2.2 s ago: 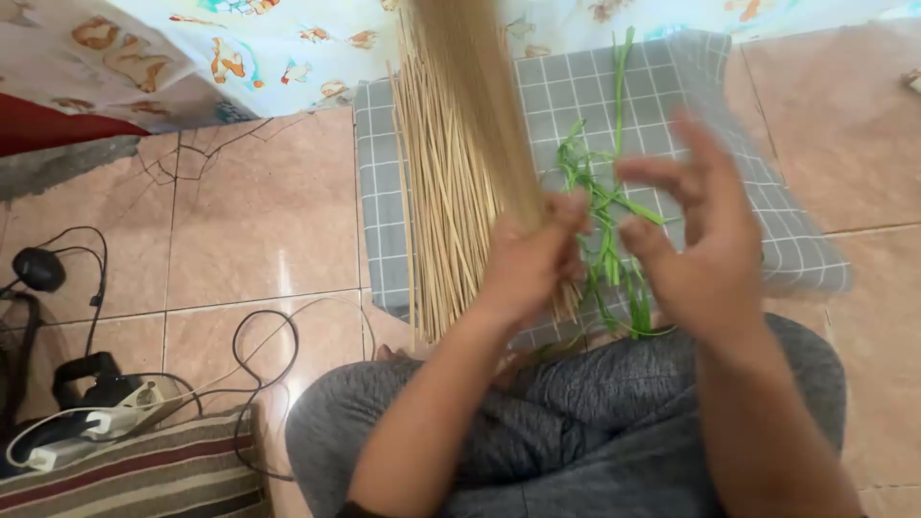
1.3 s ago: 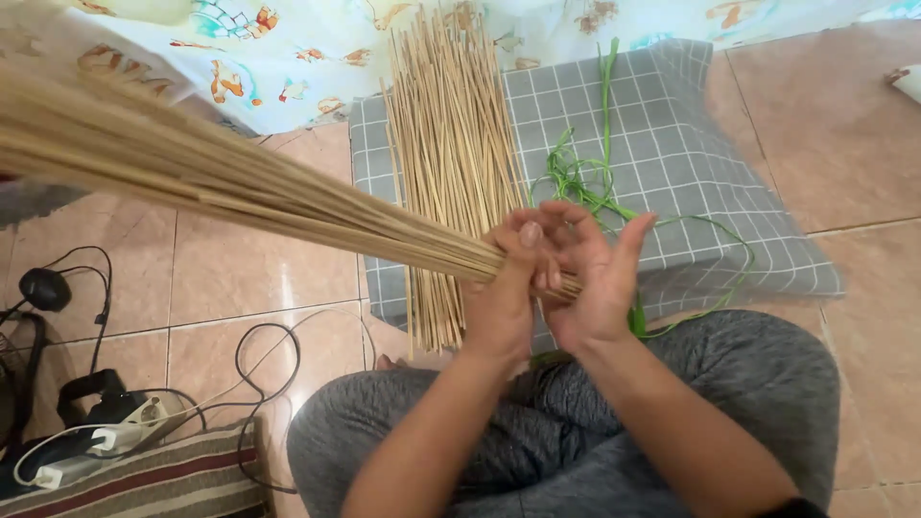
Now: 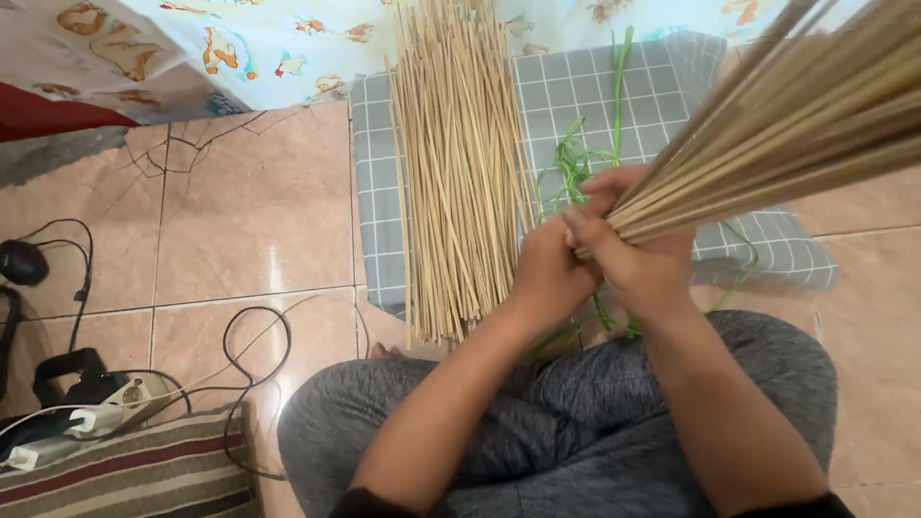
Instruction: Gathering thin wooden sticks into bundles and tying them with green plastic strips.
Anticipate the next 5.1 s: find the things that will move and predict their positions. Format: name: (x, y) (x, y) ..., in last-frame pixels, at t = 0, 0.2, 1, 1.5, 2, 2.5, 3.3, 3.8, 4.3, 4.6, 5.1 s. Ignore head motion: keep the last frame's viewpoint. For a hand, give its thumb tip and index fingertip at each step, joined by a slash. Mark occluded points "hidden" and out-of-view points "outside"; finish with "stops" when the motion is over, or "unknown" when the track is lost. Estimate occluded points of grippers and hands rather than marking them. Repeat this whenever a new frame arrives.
bundle of thin wooden sticks: (770, 151) (766, 154) (362, 134) (311, 133) (403, 94) (392, 112) (374, 304) (372, 306) (430, 318) (477, 281) (474, 229)
long green plastic strip: (617, 137) (617, 137) (617, 137) (617, 137) (617, 137) (617, 137) (644, 208) (711, 149) (564, 251) (618, 322) (608, 228)
left hand: (607, 258)/(608, 226) (611, 252)/(616, 216) (516, 195)/(538, 236) (529, 204)/(549, 258) (569, 229)/(598, 233) (541, 242)/(597, 203) (483, 274)/(488, 288) (481, 284)/(487, 284) (589, 332)/(546, 264) (626, 301)/(597, 267) (623, 199)/(591, 204)
right hand: (574, 207)/(594, 177) (571, 211)/(588, 181) (702, 261)/(608, 194) (573, 255)/(577, 221) (536, 299)/(541, 289) (564, 268)/(563, 245) (637, 218)/(638, 197) (704, 158)/(703, 153) (585, 266)/(574, 239) (580, 276)/(568, 271) (610, 262)/(584, 246)

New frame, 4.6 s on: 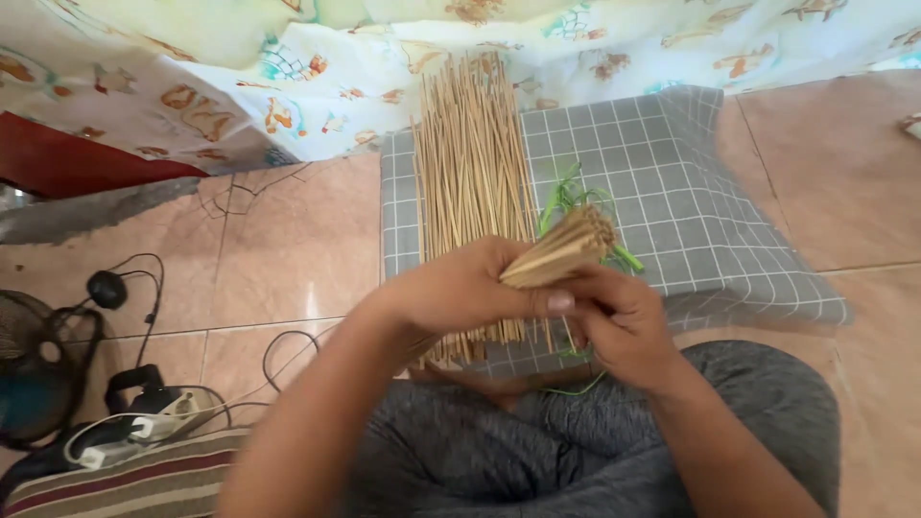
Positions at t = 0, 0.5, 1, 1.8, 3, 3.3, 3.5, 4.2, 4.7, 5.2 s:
bundle of thin wooden sticks: (468, 295) (458, 251) (429, 227) (354, 242) (347, 324) (356, 327) (282, 302) (292, 330) (320, 352) (371, 377)
long green plastic strip: (568, 324) (551, 248) (556, 226) (538, 264) (519, 299) (522, 294) (513, 278) (531, 324) (567, 351) (605, 420)
left hand: (580, 309)/(572, 287) (568, 228)/(555, 233) (541, 182)/(544, 186) (523, 229)/(462, 234) (522, 337)/(479, 323) (482, 316)/(476, 322) (483, 278)/(462, 301) (479, 323)/(481, 344) (533, 358)/(516, 365) (558, 413)/(555, 419)
right hand: (562, 296)/(550, 291) (589, 285)/(567, 271) (621, 295)/(588, 283) (647, 367)/(612, 336) (550, 398)/(552, 398) (560, 398)/(545, 380) (587, 471)/(568, 447) (625, 499)/(592, 466) (547, 402)/(528, 393) (611, 301)/(574, 285)

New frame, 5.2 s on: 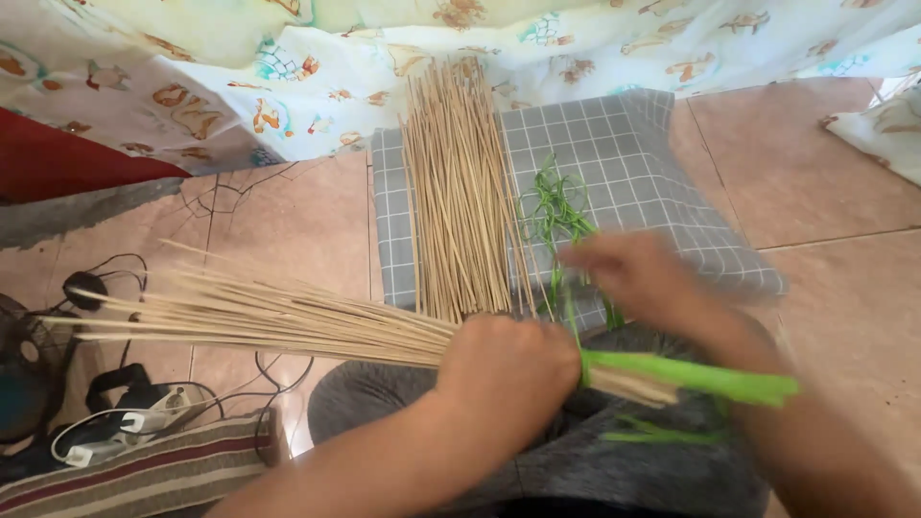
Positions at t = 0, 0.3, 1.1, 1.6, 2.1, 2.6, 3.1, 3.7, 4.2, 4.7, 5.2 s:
bundle of thin wooden sticks: (381, 334) (304, 304) (376, 330) (318, 331) (358, 354) (333, 336) (433, 409) (537, 364) (509, 359) (513, 343) (518, 337)
long green plastic strip: (586, 366) (524, 303) (585, 367) (528, 322) (565, 368) (555, 341) (495, 283) (564, 258) (534, 233) (549, 236) (550, 244)
left hand: (547, 356)/(544, 363) (489, 305)/(484, 322) (552, 370)/(549, 378) (486, 336)/(495, 335) (526, 359)/(522, 364) (521, 330)/(509, 346) (523, 273)/(494, 277) (558, 238)/(570, 241) (528, 227)/(532, 216) (545, 245)/(539, 236) (559, 244)/(548, 241)
right hand: (587, 268)/(556, 256) (597, 427)/(575, 405) (610, 294)/(603, 297) (587, 410)/(592, 402) (581, 236)/(570, 244) (615, 332)/(608, 333) (550, 356)/(542, 366) (581, 270)/(573, 276) (588, 227)/(548, 216) (552, 239)/(552, 226) (545, 251)/(539, 236)

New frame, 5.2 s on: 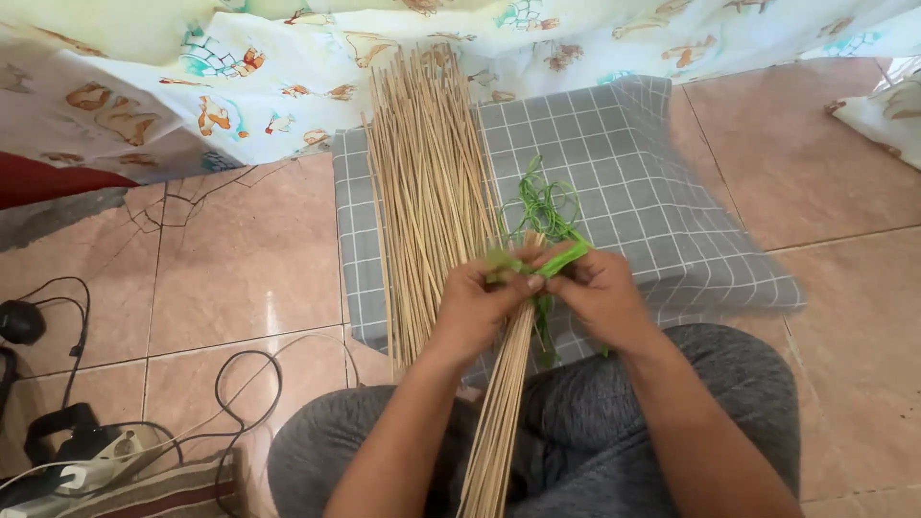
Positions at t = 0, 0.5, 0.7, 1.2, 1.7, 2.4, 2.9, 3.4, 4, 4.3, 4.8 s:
bundle of thin wooden sticks: (507, 388) (507, 392) (505, 395) (510, 400) (511, 397) (507, 394) (506, 391) (513, 401) (781, 159) (669, 197) (623, 170)
long green plastic strip: (541, 273) (536, 286) (537, 285) (540, 295) (538, 290) (542, 295) (534, 293) (511, 283) (824, 325) (706, 302) (627, 238)
left hand: (552, 275)/(538, 270) (547, 283)/(545, 276) (555, 279)/(553, 267) (531, 278)/(547, 272) (539, 264)/(534, 292) (518, 262)/(521, 264) (496, 255)/(502, 265) (522, 269)/(538, 276) (371, 243)/(387, 236) (402, 248)/(389, 234) (420, 269)/(385, 245)
right hand: (535, 280)/(527, 262) (542, 287)/(537, 267) (540, 276)/(541, 266) (554, 256)/(546, 258) (528, 312)/(544, 279) (569, 299)/(568, 315) (568, 314)/(578, 319) (527, 347)/(520, 340) (795, 306)/(858, 323) (691, 271)/(698, 271) (636, 235)/(652, 201)

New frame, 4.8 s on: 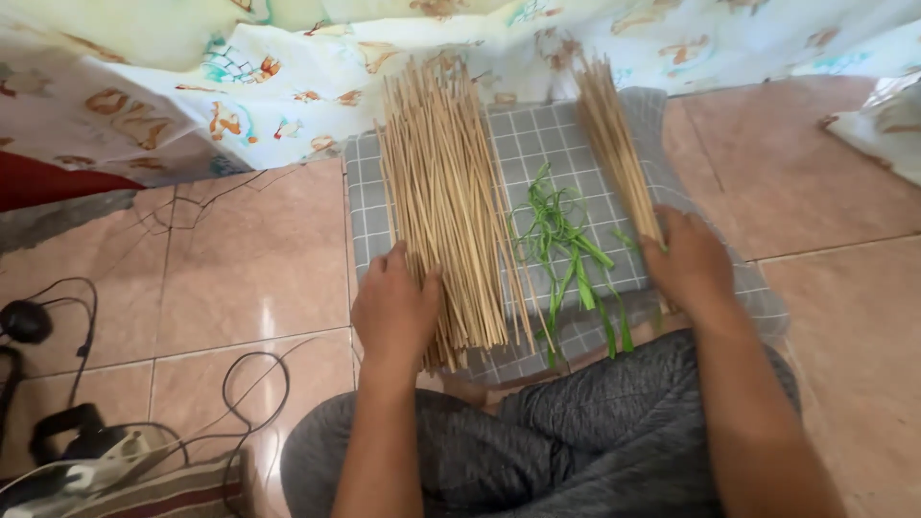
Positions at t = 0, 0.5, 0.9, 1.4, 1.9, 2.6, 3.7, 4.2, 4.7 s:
long green plastic strip: (633, 245) (642, 250) (652, 256) stops
bundle of thin wooden sticks: hidden hidden hidden hidden hidden (419, 223) (426, 205) (495, 201) (643, 177)
left hand: (436, 272)/(402, 249) (436, 257)/(403, 262) (446, 256)/(426, 255) (434, 254)/(409, 231) (433, 253)/(401, 222) (455, 244)/(396, 220) (452, 254)/(445, 214) (530, 273)/(491, 237) (594, 328)/(580, 300)
right hand: (642, 242)/(657, 210) (620, 231)/(654, 203) (621, 230)/(649, 204) (622, 234)/(648, 207) (622, 234)/(648, 207) (622, 235)/(648, 206) (619, 237)/(647, 204) (636, 218)/(657, 196) (562, 286)/(584, 193)

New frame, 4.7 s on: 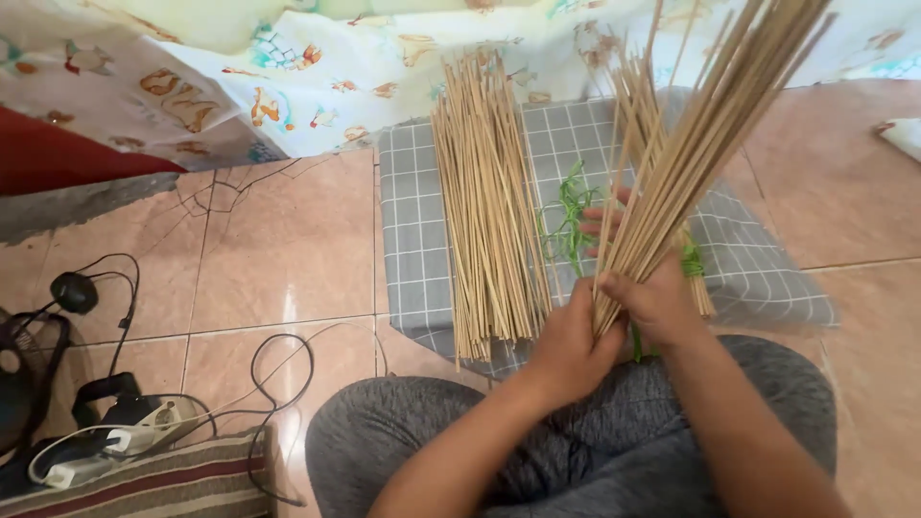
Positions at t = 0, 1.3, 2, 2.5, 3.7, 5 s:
bundle of thin wooden sticks: (684, 173) (751, 196) (858, 236) (800, 207) (476, 156) (484, 161)
single thin wooden stick: hidden hidden (568, 324) (579, 265) hidden (617, 237)
tangle of green plastic strips: (576, 216) (576, 216) (576, 216) (576, 216) (587, 242) (618, 215)
left hand: (623, 325)/(609, 296) (624, 350)/(615, 310) (578, 407)/(574, 394) (572, 334)/(550, 294) (521, 247)/(525, 242) (531, 257)/(533, 265)
right hand: (593, 280)/(619, 187) (658, 237)/(646, 215) (739, 240)/(748, 229) (678, 240)/(676, 237) (592, 258)/(594, 202) (636, 336)/(628, 295)

